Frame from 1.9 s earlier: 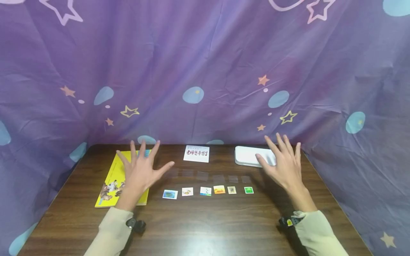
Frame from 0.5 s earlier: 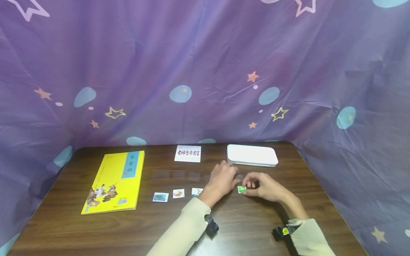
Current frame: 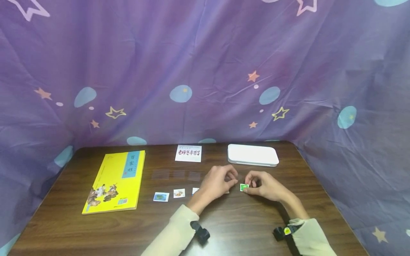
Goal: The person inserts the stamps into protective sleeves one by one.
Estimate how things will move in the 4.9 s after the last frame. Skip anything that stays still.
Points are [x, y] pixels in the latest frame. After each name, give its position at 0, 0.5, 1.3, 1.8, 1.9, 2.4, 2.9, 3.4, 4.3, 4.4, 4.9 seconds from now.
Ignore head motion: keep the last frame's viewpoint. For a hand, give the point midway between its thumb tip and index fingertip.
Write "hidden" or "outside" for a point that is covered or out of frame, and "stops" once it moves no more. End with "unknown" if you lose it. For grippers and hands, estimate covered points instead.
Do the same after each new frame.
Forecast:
green stamp: [244, 188] [230, 182] [216, 187] [214, 189] stops
clear plastic sleeve: [238, 180] [209, 183] [209, 192] stops
left hand: [242, 178] [214, 181] [214, 192] [215, 194] [215, 193] [214, 193] stops
right hand: [250, 187] [235, 180] [223, 185] [221, 186] [221, 187] [221, 189] stops

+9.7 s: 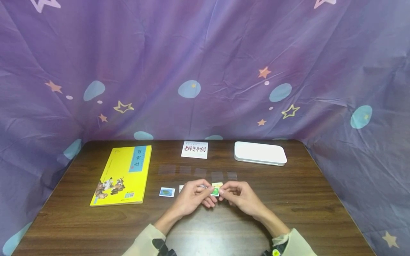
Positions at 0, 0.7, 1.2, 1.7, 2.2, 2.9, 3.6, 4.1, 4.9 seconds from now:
green stamp: [215, 192] [215, 193] [221, 192] [248, 184] hidden hidden hidden hidden [249, 184]
beige stamp: hidden hidden hidden [230, 187] [230, 187] [231, 188] [230, 187] [223, 190] [219, 192]
clear plastic sleeve: [215, 192] [215, 193] [221, 192] [248, 184] hidden hidden hidden hidden [249, 184]
clear plastic sleeve: [232, 176] [232, 176] [232, 176] [232, 176] [233, 175] [231, 174] [214, 196] stops
left hand: [221, 189] [221, 190] [226, 189] [237, 172] [239, 172] [236, 171] [220, 191] stops
right hand: [224, 191] [224, 190] [228, 187] [253, 181] [246, 183] [236, 187] [235, 186] [228, 187] [225, 189]

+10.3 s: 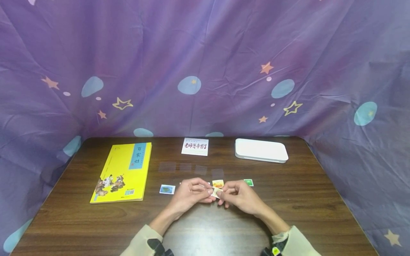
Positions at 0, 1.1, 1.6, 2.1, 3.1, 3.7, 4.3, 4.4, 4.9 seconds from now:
beige stamp: [217, 193] [216, 194] [216, 192] [215, 191] [213, 195] [214, 194] [227, 183] [231, 182] [230, 182]
clear plastic sleeve: [214, 192] [213, 193] [214, 192] [214, 191] [213, 195] [214, 194] [227, 183] [231, 182] [230, 182]
left hand: [218, 188] [218, 190] [218, 189] [218, 188] [219, 190] [218, 192] [220, 192] [220, 192] [219, 170]
right hand: [224, 195] [224, 196] [224, 191] [224, 190] [223, 195] [224, 193] [234, 182] [237, 180] [235, 178]

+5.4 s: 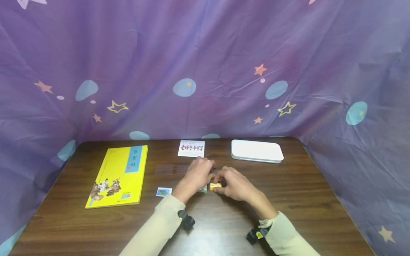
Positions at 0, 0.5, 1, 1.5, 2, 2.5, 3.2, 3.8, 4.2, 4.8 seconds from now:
clear plastic sleeve: [215, 172] [207, 170] [199, 184] [210, 199] [204, 191] stops
left hand: [221, 171] [215, 169] [205, 181] [213, 193] [209, 186] stops

